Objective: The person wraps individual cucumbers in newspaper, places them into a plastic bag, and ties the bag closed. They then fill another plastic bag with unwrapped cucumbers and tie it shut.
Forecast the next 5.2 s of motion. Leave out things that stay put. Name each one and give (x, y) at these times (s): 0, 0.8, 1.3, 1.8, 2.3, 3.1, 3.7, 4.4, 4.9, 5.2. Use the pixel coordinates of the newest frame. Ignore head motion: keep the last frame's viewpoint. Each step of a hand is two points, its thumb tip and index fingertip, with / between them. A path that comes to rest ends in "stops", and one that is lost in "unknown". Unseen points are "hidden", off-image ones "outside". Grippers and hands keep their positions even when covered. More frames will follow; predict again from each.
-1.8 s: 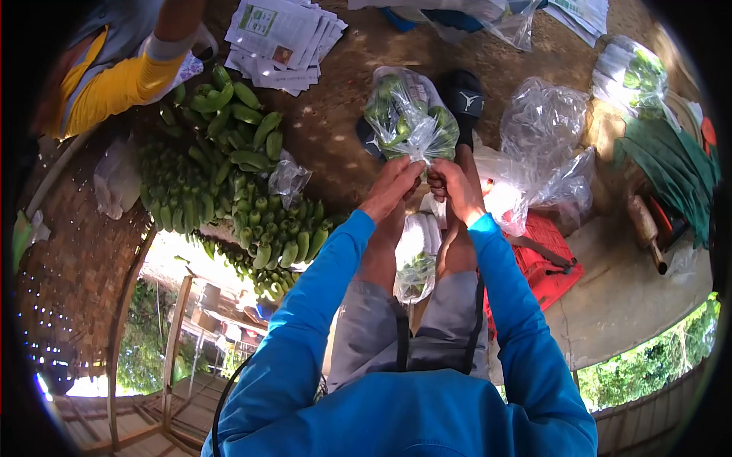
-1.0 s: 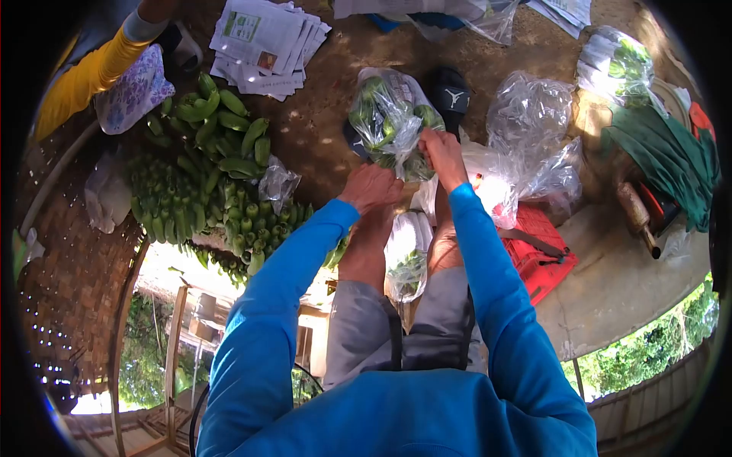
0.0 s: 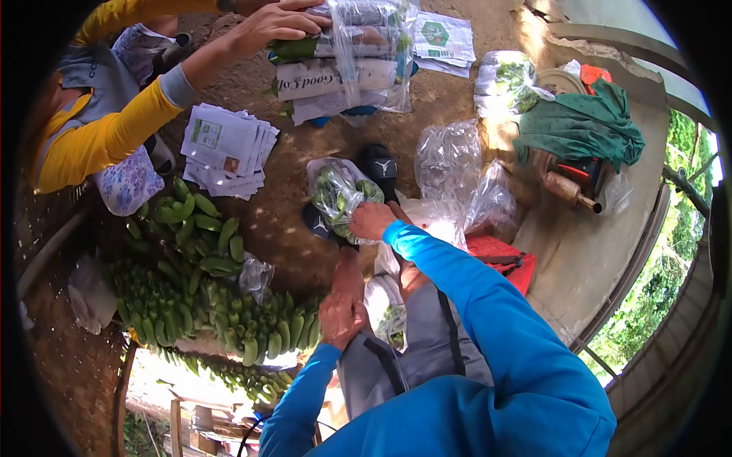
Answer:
clear plastic bag of wrapped cucumbers: (341, 197) (441, 164) (468, 102) (478, 92) (514, 52) (517, 32) (512, 31) (516, 35) stops
left hand: (356, 302)/(351, 302) (387, 280)/(381, 286) (402, 273)/(392, 275) (481, 190)/(471, 187) (511, 126)/(499, 118) (501, 102)/(492, 102) (501, 115)/(487, 103) (492, 143)/(483, 142) (409, 205)/(407, 211) (328, 233)/(333, 240)
right hand: (353, 221)/(359, 216) (466, 174)/(474, 186) (508, 105)/(513, 120) (505, 88)/(505, 101) (562, 44)/(557, 50) (550, 30)/(543, 30) (543, 36)/(534, 41) (518, 78)/(516, 85) (486, 167)/(480, 175) (498, 180)/(494, 186)

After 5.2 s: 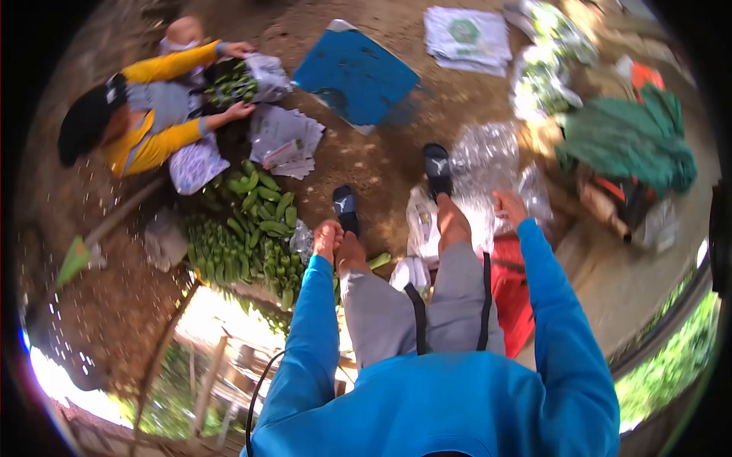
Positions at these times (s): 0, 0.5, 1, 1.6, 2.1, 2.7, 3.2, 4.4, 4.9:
clear plastic bag of wrapped cucumbers: (409, 276) (409, 276) (409, 276) (406, 293) (396, 289) (359, 202) (366, 53) (370, 87) (380, 66)
left hand: (331, 218)/(337, 224) (315, 194)/(315, 199) (378, 264)/(373, 260) (401, 296)/(395, 297) (389, 297)/(384, 292) (278, 262)/(296, 247) (232, 69)/(247, 70) (273, 97)/(296, 88) (298, 178)/(309, 179)
right hand: (497, 188)/(494, 194) (400, 316)/(397, 317) (390, 335)/(387, 336) (407, 329)/(408, 326) (413, 332)/(412, 328) (425, 288)/(432, 292) (400, 103)/(410, 102) (339, 154)/(342, 151) (348, 142)/(351, 136)

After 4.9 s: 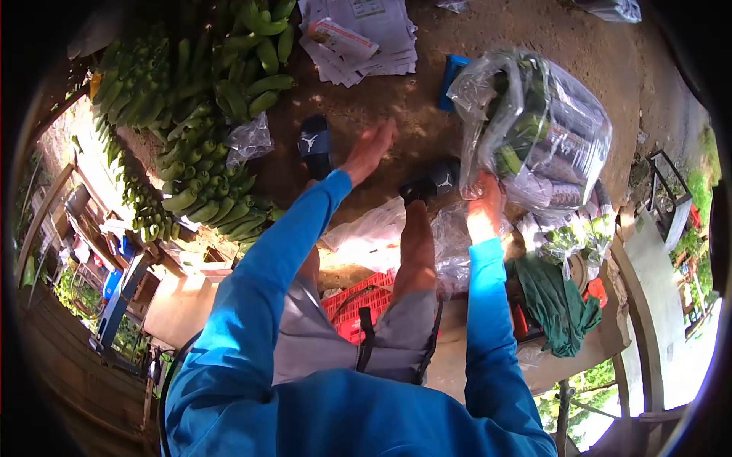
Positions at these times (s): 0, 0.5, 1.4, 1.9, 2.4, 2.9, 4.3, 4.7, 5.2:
clear plastic bag of wrapped cucumbers: (538, 131) (498, 112) (501, 116) (554, 142) (549, 140) (541, 139) (535, 136) (530, 134) (518, 130)
cucumber wrapped in light newspaper: (547, 191) hidden hidden (553, 197) (537, 188) (526, 181) (541, 186) (515, 175) (500, 173)
cucumber wrapped in dark newspaper: hidden hidden hidden (602, 170) (607, 173) (593, 165) (585, 158) (580, 157) (557, 136)
left hand: (394, 123)/(396, 134) (346, 208)/(346, 209) (350, 198)/(349, 202) (484, 146)/(481, 134) (505, 135)/(500, 155) (496, 151)/(486, 132) (497, 163)/(495, 151) (467, 164)/(477, 139) (468, 188)/(465, 153)
right hand: (486, 171)/(487, 164) (485, 172)/(485, 168) (491, 152)/(504, 157) (486, 185)/(498, 185) (583, 198)/(576, 196) (576, 198)/(572, 189) (555, 189)/(560, 186) (562, 187)/(556, 184) (552, 180)/(552, 175)

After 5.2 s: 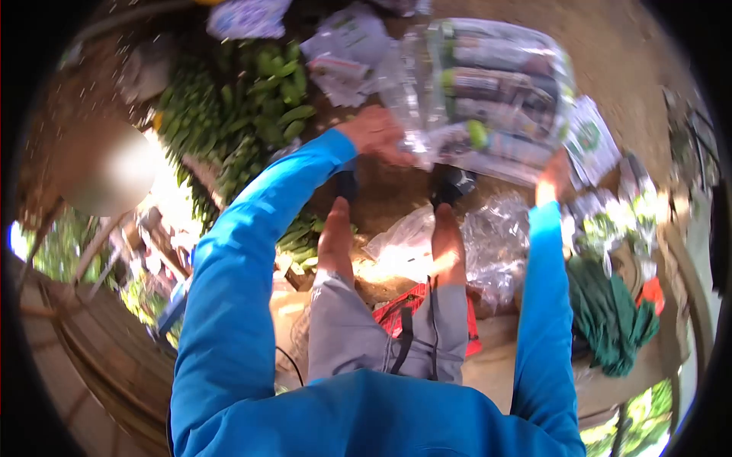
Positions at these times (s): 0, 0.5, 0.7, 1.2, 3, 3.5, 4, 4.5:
cucumber wrapped in light newspaper: (448, 141) (305, 200) (281, 251) (295, 263) hidden hidden hidden hidden
left hand: (412, 160)/(408, 131) (302, 228)/(300, 219) (284, 258)/(291, 260) (287, 260)/(293, 258) (380, 139)/(383, 140) (411, 101)/(410, 81) (416, 78)/(426, 71) (416, 84)/(420, 74)
right hand: (551, 150)/(553, 145) (512, 235)/(515, 229) (434, 232)/(438, 231) (364, 235)/(370, 236) (447, 219)/(442, 219) (530, 192)/(527, 188) (578, 105)/(577, 107) (578, 91)/(566, 96)

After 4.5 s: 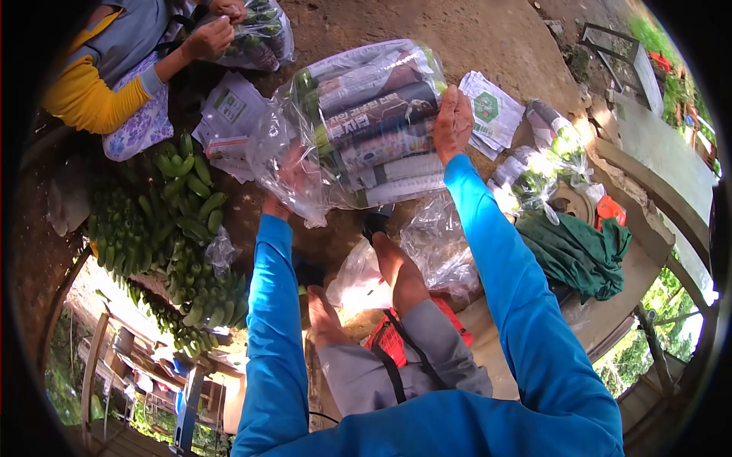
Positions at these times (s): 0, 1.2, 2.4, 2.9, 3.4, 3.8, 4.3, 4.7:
cucumber wrapped in dark newspaper: (377, 114) (372, 117) (264, 219) (275, 320) (269, 351) (266, 334) (260, 330) (263, 323)
left hand: (296, 152)/(298, 138) (311, 141)/(318, 125) (241, 217)/(247, 222) (263, 329)/(280, 328) (269, 359)/(278, 351) (268, 339)/(274, 325) (257, 331)/(263, 320) (272, 325)/(279, 321)
right hand: (452, 86)/(443, 94) (453, 92)/(445, 101) (444, 90)/(441, 99) (451, 190)/(459, 179) (320, 329)/(327, 321) (334, 322)/(344, 319) (319, 325)/(324, 324) (317, 314)/(322, 311)

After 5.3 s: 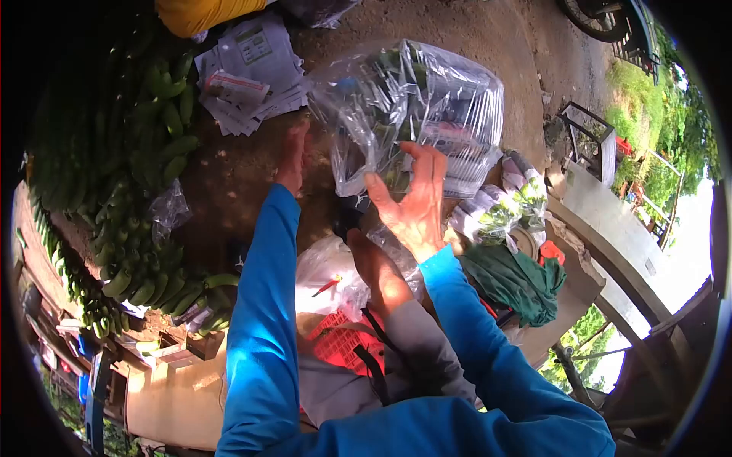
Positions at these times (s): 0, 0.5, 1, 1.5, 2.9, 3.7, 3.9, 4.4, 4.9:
clear plastic bag of wrapped cucumbers: (414, 117) (423, 117) (424, 122) (480, 138) (318, 223) stops
left hand: (304, 122)/(308, 127) (320, 90)/(334, 91) (335, 83)/(351, 92) (487, 110)/(475, 134) (312, 255)/(314, 261) (314, 277)/(307, 263) (317, 290)/(310, 277) (371, 259)/(372, 252) (310, 284)/(308, 281)
right hand: (375, 176)/(409, 145) (402, 134)/(399, 127) (424, 116)/(412, 119) (540, 154)/(529, 163) (334, 253)/(337, 248) (308, 270)/(312, 264) (299, 263)/(303, 259) (306, 247)/(312, 240) (305, 259)/(302, 250)

